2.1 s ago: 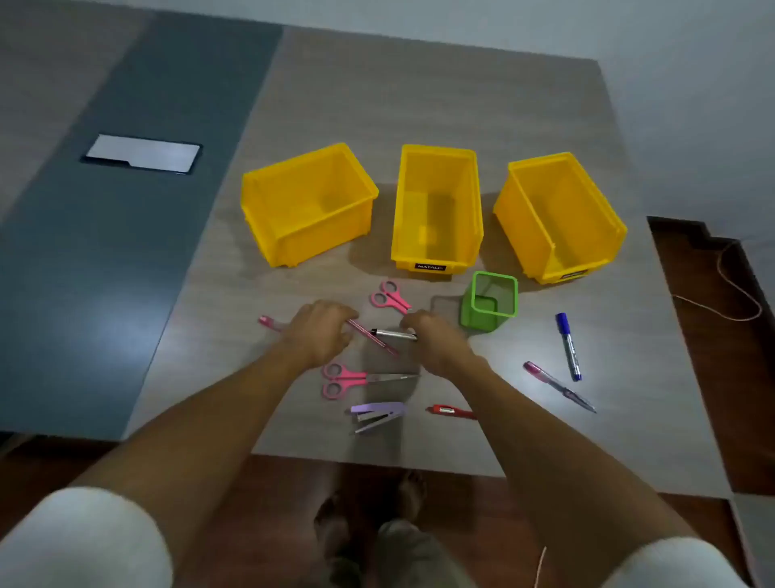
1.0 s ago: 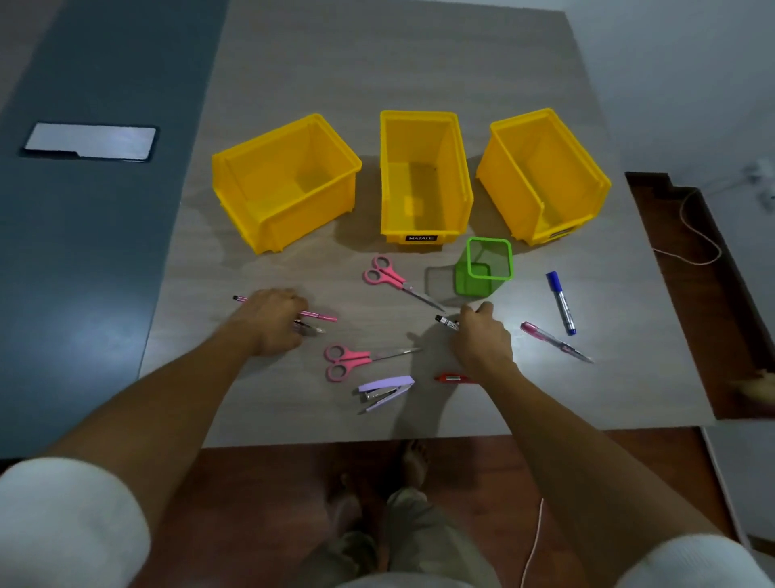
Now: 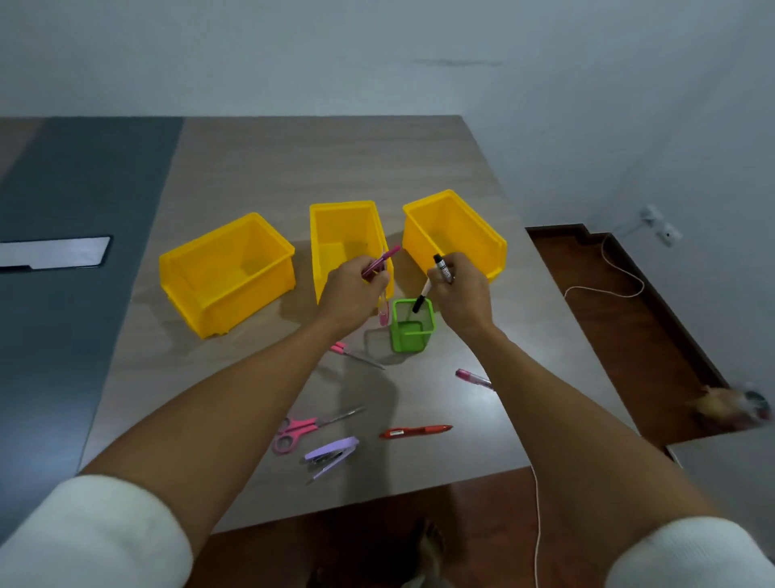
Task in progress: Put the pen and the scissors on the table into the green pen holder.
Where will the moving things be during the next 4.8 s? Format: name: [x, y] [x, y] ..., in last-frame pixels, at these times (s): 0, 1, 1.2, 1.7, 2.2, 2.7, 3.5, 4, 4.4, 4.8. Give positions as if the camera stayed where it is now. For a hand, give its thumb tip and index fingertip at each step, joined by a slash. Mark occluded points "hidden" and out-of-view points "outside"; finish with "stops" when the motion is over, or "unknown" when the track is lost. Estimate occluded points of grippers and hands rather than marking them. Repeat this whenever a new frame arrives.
pink scissors: [308, 427] [308, 427] [308, 427] [308, 427] [308, 427] [308, 427] [363, 365] [413, 309] [363, 239] [396, 267]
red pen: [417, 430] [417, 430] [417, 430] [417, 430] [421, 430] [384, 391] [373, 353] [371, 254] [362, 261] [392, 284]
blue-capped marker: [487, 342] [487, 342] [487, 342] [487, 342] [487, 342] [485, 334] [465, 320] [450, 285] [449, 292] [444, 284]
clear pen with pink cap: [477, 379] [477, 379] [477, 379] [477, 379] [470, 383] [483, 357] [487, 365] [472, 332] [468, 335] [463, 328]
black-and-white markers: [434, 281] [437, 280] [430, 302] [417, 314] stops
thin pink pen: [380, 261] [396, 260] [398, 281] [395, 302] stops
clear pen with pink cap: [383, 303] [413, 307] [411, 309] [402, 319] [402, 319] [402, 319] [402, 319] hidden hidden hidden
left hand: [385, 271]/[384, 277] [403, 246]/[406, 247] [405, 271]/[404, 276] [406, 327]/[402, 330] [419, 437]/[420, 424] [389, 403]/[378, 398] [363, 358]/[364, 358] [394, 262]/[397, 278] [404, 274]/[390, 265] [414, 290]/[411, 293]
right hand: [434, 269]/[437, 267] [440, 259]/[440, 251] [433, 279]/[433, 280] [468, 314]/[463, 310] [476, 379]/[468, 377] [483, 356]/[491, 347] [462, 335]/[472, 337] [447, 302]/[461, 307] [446, 310]/[460, 314] [440, 292]/[442, 290]

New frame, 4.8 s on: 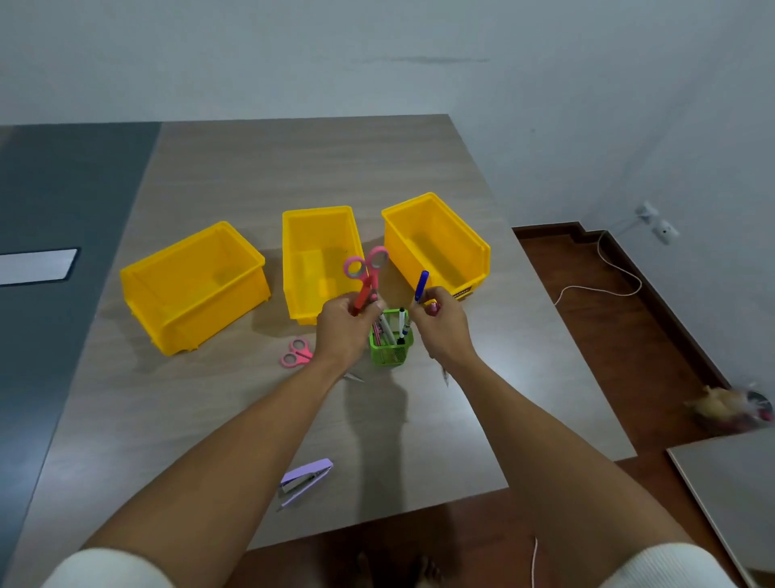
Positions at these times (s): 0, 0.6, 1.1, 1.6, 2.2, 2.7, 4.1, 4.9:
pink scissors: [368, 276] [387, 303] stops
pink scissors: [304, 356] [304, 356] [304, 356] [304, 356] [304, 356] [305, 359] [395, 315] [509, 196]
purple stapler: [305, 480] [305, 480] [305, 480] [305, 480] [305, 480] [299, 459] [371, 333] [502, 216]
red pen: [363, 296] [370, 327] [366, 284] [375, 328] stops
blue-capped marker: [419, 295] [399, 320] [399, 320] [399, 320] [399, 320] [399, 320] hidden hidden
clear pen with pink cap: [438, 342] [435, 341] [415, 295] [405, 318] [405, 318] [405, 318] hidden hidden
left hand: [383, 303]/[381, 306] [389, 333]/[386, 337] [367, 278]/[368, 275] [362, 317]/[362, 324] [308, 449]/[296, 428] [291, 484]/[288, 458] [408, 332]/[381, 331] [382, 348]/[381, 318]
right hand: [413, 304]/[415, 301] [423, 308]/[421, 307] [420, 258]/[424, 252] [417, 301]/[421, 291] [346, 373]/[341, 372] [328, 368]/[323, 358] [407, 325]/[413, 319] [409, 344]/[397, 320]

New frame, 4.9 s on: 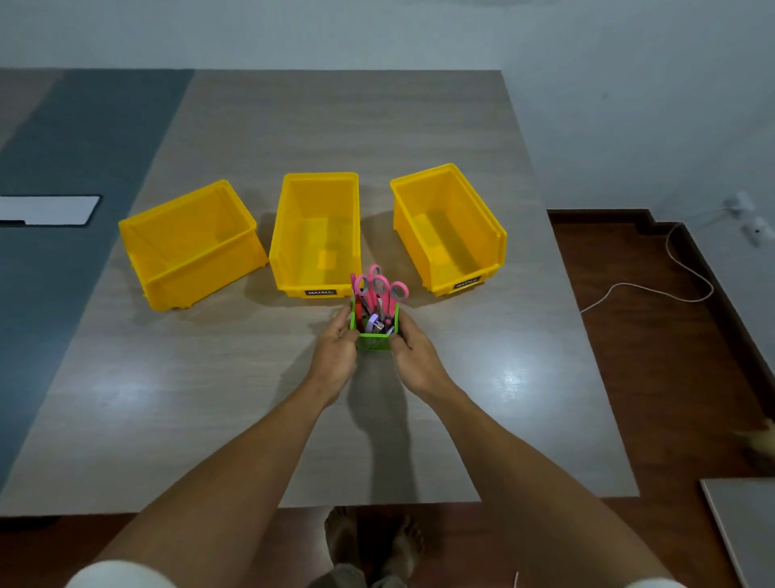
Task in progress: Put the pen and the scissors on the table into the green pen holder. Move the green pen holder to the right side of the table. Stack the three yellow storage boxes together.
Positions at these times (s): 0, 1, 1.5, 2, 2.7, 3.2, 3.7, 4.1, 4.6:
yellow storage box: [448, 229] [448, 229] [448, 229] [448, 229] [442, 230] [435, 237] [422, 300] [362, 349] [327, 348]
green pen holder: [374, 330] [541, 265] [524, 219] [527, 211] stops
left hand: [362, 333]/[367, 301] [533, 269]/[550, 246] [517, 223]/[523, 197] [519, 202]/[518, 196] [421, 225]/[407, 215] [407, 230]/[416, 237] [372, 291]/[374, 296] [292, 340]/[296, 352] [252, 346]/[258, 350]
right hand: [391, 334]/[383, 305] [570, 269]/[566, 243] [556, 208]/[551, 190] [564, 203]/[569, 191] [494, 208]/[488, 203] [489, 223]/[479, 227] [476, 293]/[465, 306] [402, 347]/[393, 350] [352, 345]/[342, 344]

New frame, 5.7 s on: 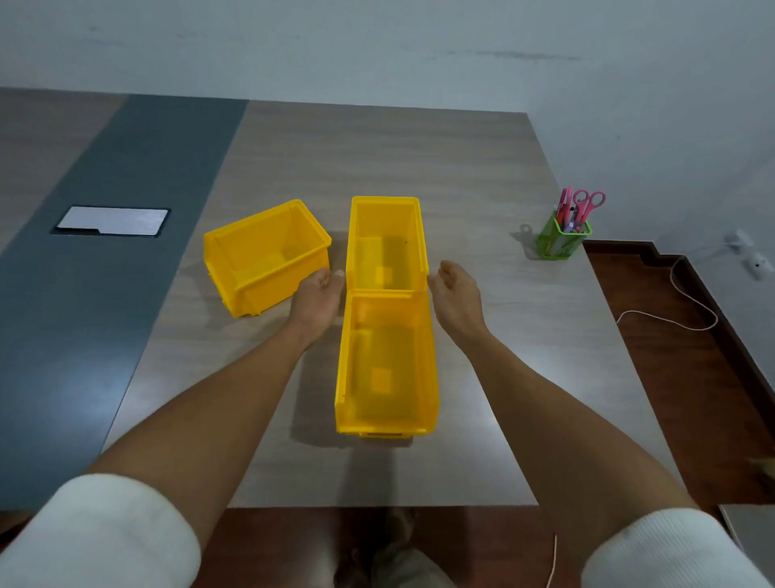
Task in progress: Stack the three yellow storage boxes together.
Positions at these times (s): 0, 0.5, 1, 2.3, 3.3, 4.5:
yellow storage box: [387, 246] [386, 244] [395, 199] [387, 334] [387, 326] [399, 273]
left hand: [341, 270]/[350, 282] [352, 265]/[352, 276] [351, 216]/[358, 210] [336, 346]/[344, 336] [340, 389]/[346, 370] [359, 324]/[364, 329]
right hand: [433, 273]/[445, 263] [424, 261]/[416, 260] [449, 215]/[442, 213] [448, 359]/[435, 352] [428, 394]/[417, 378] [438, 330]/[426, 318]

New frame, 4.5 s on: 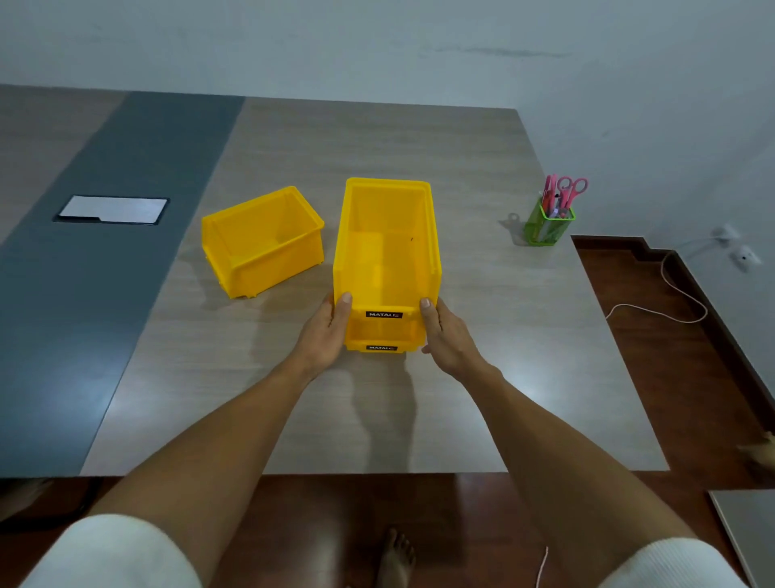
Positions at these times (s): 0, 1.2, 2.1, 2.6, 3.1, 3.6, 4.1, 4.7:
yellow storage box: [387, 250] [385, 244] [390, 231] stops
yellow storage box: [263, 241] [263, 241] [263, 241] [268, 240] [275, 247] [257, 247] [271, 126] [391, 174]
left hand: [348, 295]/[355, 303] [349, 289]/[355, 295] [305, 244]/[306, 255] [225, 211]/[221, 201] [213, 225]/[211, 213] [196, 232]/[194, 249] [188, 88]/[218, 90] [336, 144]/[367, 152]
right hand: [423, 300]/[412, 290] [423, 291]/[415, 282] [464, 221]/[463, 213] [278, 184]/[290, 187] [243, 253]/[293, 235] [268, 233]/[268, 246] [294, 88]/[289, 87] [456, 147]/[424, 152]

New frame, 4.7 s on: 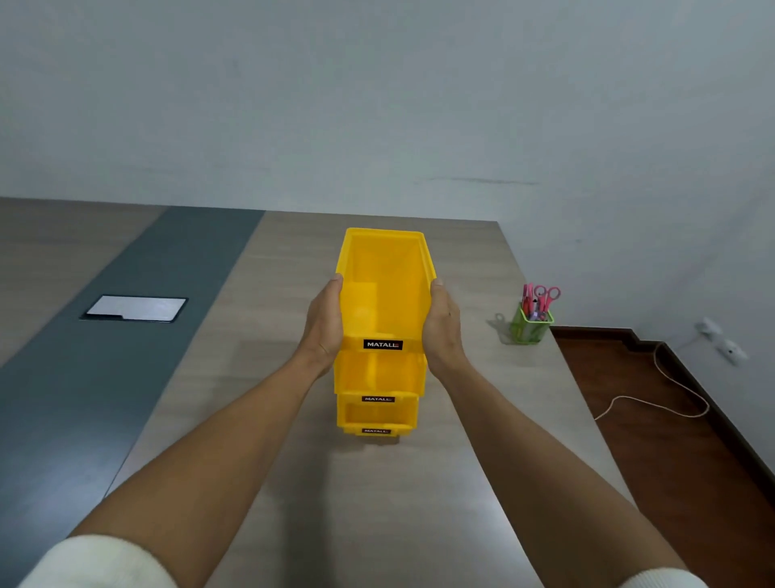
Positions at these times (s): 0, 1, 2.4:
left hand: [338, 276]/[363, 279] [342, 339]/[350, 338] [339, 319]/[345, 314]
right hand: [435, 279]/[409, 281] [424, 347]/[413, 345] [415, 324]/[405, 317]

